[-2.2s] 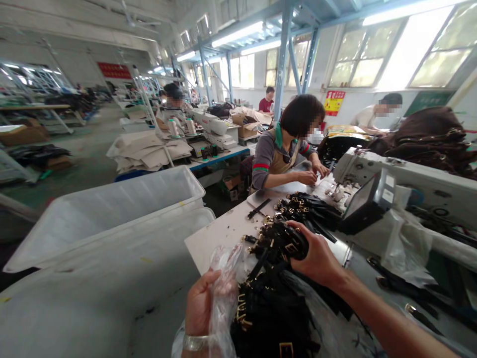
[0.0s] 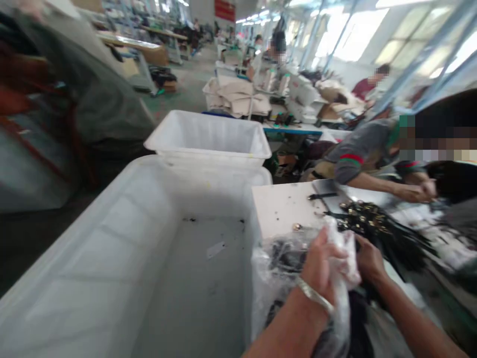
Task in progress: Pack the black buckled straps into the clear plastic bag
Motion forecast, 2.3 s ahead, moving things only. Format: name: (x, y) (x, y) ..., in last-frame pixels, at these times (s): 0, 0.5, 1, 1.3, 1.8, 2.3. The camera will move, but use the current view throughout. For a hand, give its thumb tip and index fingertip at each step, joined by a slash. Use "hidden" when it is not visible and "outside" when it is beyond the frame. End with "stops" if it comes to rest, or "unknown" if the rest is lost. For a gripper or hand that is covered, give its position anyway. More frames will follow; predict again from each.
clear plastic bag: (302, 278) (339, 267) (360, 263) (374, 257) (357, 279) (373, 289)
left hand: (350, 238)/(348, 232) (347, 233)/(341, 211) (412, 252)/(375, 217) (411, 254)/(390, 225) (368, 221)/(372, 206) (417, 254)/(406, 229)
right hand: (348, 251)/(346, 236) (387, 291)/(379, 255) unknown

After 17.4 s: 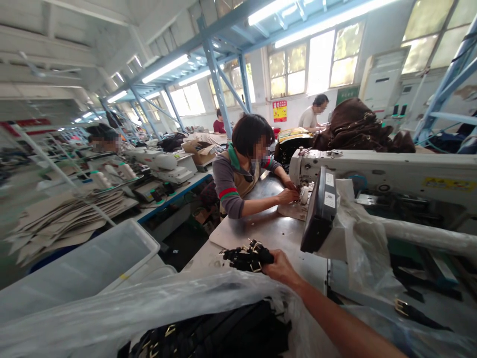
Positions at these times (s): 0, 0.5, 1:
bunch of black buckled straps: (250, 259) (255, 231) hidden
right hand: (260, 264)/(259, 269) (257, 254)/(273, 263) unknown

